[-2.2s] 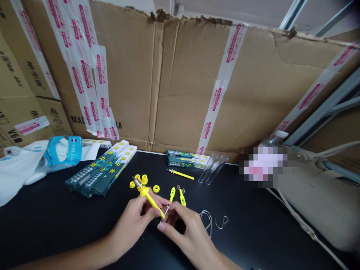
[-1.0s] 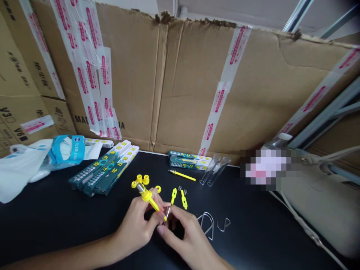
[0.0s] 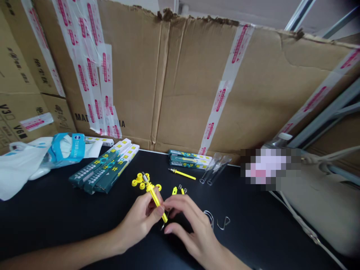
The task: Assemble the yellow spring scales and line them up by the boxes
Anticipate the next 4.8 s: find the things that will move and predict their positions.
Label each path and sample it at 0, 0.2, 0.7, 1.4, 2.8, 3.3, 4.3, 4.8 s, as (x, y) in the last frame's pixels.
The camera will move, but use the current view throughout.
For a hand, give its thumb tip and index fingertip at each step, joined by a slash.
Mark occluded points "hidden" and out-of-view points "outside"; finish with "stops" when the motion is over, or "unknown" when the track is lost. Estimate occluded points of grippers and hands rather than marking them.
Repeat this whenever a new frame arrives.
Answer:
yellow rod with spring and collar: (155, 198) (156, 197) (158, 198) (157, 199) (159, 201) (159, 208) (159, 214) (158, 211)
metal S-hook: (164, 224) (160, 222) (159, 222) (160, 230) (176, 229) (167, 241) (162, 244) (161, 241)
left hand: (166, 206)/(163, 211) (166, 201)/(161, 209) (167, 204)/(164, 209) (170, 206)/(166, 211) (172, 211)/(172, 210) (174, 217)/(171, 221) (178, 232)/(170, 232) (172, 206)/(169, 222)
right hand: (166, 229)/(164, 207) (177, 220)/(165, 210) (174, 225)/(167, 217) (178, 215)/(172, 207) (177, 211)/(172, 215) (172, 218)/(174, 230) (173, 229)/(173, 239) (176, 222)/(174, 231)

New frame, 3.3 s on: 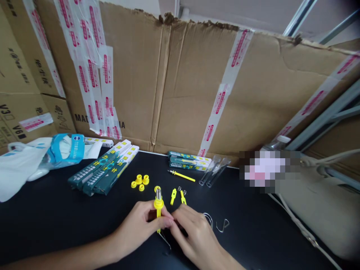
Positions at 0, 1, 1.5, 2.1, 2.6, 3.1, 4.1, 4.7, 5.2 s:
yellow rod with spring and collar: (159, 210) (158, 216) (157, 213) (151, 218) (150, 214) (150, 218) (143, 224) (146, 219) (146, 217)
metal S-hook: (166, 244) (161, 247) (160, 243) (145, 241) (132, 238) (131, 242) (133, 248) (138, 242) (138, 238)
flat yellow slotted connector: (183, 198) (183, 198) (183, 198) (183, 198) (184, 199) (183, 202) (171, 212) (177, 212) (177, 210)
left hand: (173, 219)/(170, 223) (177, 234)/(169, 234) (171, 209)/(168, 224) (163, 197)/(165, 223) (161, 190)/(158, 206) (163, 192)/(159, 202) (167, 199)/(163, 208) (165, 196)/(159, 193) (164, 196)/(161, 192)
right hand: (171, 220)/(173, 233) (172, 232)/(172, 241) (175, 224)/(173, 234) (178, 216)/(175, 214) (182, 201)/(183, 195) (185, 205)/(178, 199) (170, 213)/(161, 197) (174, 212)/(164, 194) (177, 212)/(164, 196)

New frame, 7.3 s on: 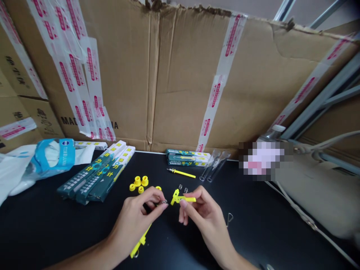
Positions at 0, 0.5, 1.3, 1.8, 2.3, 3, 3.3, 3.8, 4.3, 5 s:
yellow rod with spring and collar: (144, 235) (144, 241) (144, 248) (144, 249) (144, 250) (145, 249) (145, 248) (145, 248) (146, 248) (147, 250)
flat yellow slotted connector: (186, 200) (178, 215) (175, 220) (174, 219) (172, 220) (172, 219) (172, 219) (171, 218) (171, 216) (170, 224)
left hand: (165, 205)/(163, 205) (165, 206)/(164, 208) (160, 211)/(165, 210) (159, 211)/(165, 209) (157, 212)/(164, 211) (158, 212)/(164, 210) (159, 212)/(164, 210) (159, 211)/(164, 210) (157, 212)/(160, 209) (158, 216)/(157, 210)
right hand: (182, 201)/(187, 204) (175, 217)/(180, 223) (174, 219)/(179, 229) (173, 218)/(177, 229) (172, 220)/(176, 230) (171, 218)/(176, 228) (173, 218)/(177, 230) (171, 217)/(176, 228) (169, 216)/(174, 225) (174, 226)/(175, 241)

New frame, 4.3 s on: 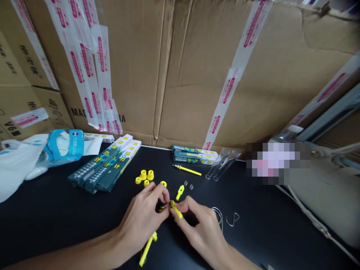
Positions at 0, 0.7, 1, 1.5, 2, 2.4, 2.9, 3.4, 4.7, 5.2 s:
yellow rod with spring and collar: (151, 238) (152, 240) (153, 235) (156, 228) (154, 228) (153, 226) (152, 228) (154, 229) (159, 222) (148, 227)
flat yellow slotted connector: (177, 210) (176, 218) (179, 210) (183, 201) (181, 203) (182, 206) (177, 210) (183, 203) (184, 208) (180, 204)
left hand: (162, 206)/(166, 203) (163, 210)/(162, 204) (169, 209)/(163, 203) (177, 202)/(159, 198) (180, 204)/(158, 197) (178, 201)/(160, 198) (179, 206)/(160, 202) (182, 210)/(166, 203) (177, 198)/(169, 224) (176, 195)/(164, 215)
right hand: (175, 210)/(180, 219) (179, 220)/(180, 235) (181, 213)/(178, 216) (183, 202)/(181, 205) (184, 207)/(176, 204) (186, 209)/(175, 208) (187, 214)/(176, 209) (184, 207)/(181, 206) (186, 208)/(181, 212) (188, 203)/(183, 205)

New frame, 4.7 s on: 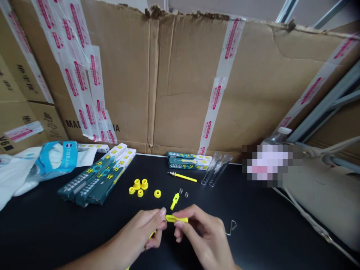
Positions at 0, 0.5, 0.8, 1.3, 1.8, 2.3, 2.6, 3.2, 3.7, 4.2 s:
yellow rod with spring and collar: (151, 235) (138, 241) (124, 264) (121, 263) (119, 261) (120, 266) (122, 265) (124, 267) outside (122, 269)
flat yellow slotted connector: (177, 219) (172, 214) (173, 218) (174, 220) (170, 217) (169, 216) (171, 214) (172, 221) (169, 228) (170, 222)
small metal spring: (186, 195) (186, 195) (186, 195) (186, 195) (185, 195) (175, 211) (176, 211) hidden hidden hidden
left hand: (169, 209)/(161, 237) (167, 205)/(157, 227) (170, 211)/(166, 234) (174, 220)/(166, 237) (174, 216)/(163, 233) (173, 217)/(166, 232) (172, 216)/(167, 230) (175, 220)/(163, 237) (174, 230)/(161, 247) (174, 223)/(165, 238)
right hand: (177, 219)/(173, 223) (181, 213)/(175, 215) (176, 218)/(174, 214) (178, 216)/(174, 217) (185, 194)/(184, 193) (176, 212)/(173, 209) (175, 213)/(172, 210) (180, 220)/(171, 225) (184, 225)/(176, 241) (182, 221)/(174, 234)

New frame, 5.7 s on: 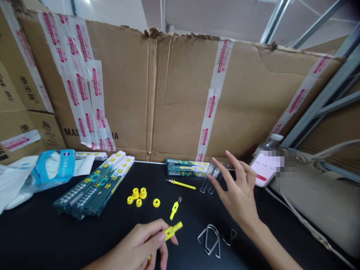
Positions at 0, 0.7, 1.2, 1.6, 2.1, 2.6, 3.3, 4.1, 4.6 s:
yellow rod with spring and collar: (150, 257) (150, 246) (150, 239) (147, 243) (133, 256) (159, 221) (163, 216) (160, 225) (162, 223)
flat yellow slotted connector: (173, 230) (169, 217) (171, 223) (168, 221) (157, 197) (156, 172) (158, 172) (120, 200) (139, 187)
clear plastic tube: (209, 177) (205, 195) (182, 211) (176, 214) (159, 191) (155, 164) (161, 201) (147, 215) (154, 210)
left hand: (171, 228)/(173, 244) (168, 218)/(170, 232) (171, 233)/(169, 213) (167, 229)/(167, 209) (156, 193)/(161, 209) (157, 173)/(165, 181) (170, 222)/(176, 227) (169, 224)/(175, 235) (174, 229)/(180, 238)
right hand: (213, 174)/(214, 160) (227, 186)/(230, 174) (204, 194)/(201, 182) (198, 198)/(195, 186) (169, 229)/(168, 211) (158, 257)/(158, 254) (169, 243)/(163, 261) (175, 238)/(169, 246) (171, 241)/(170, 256)

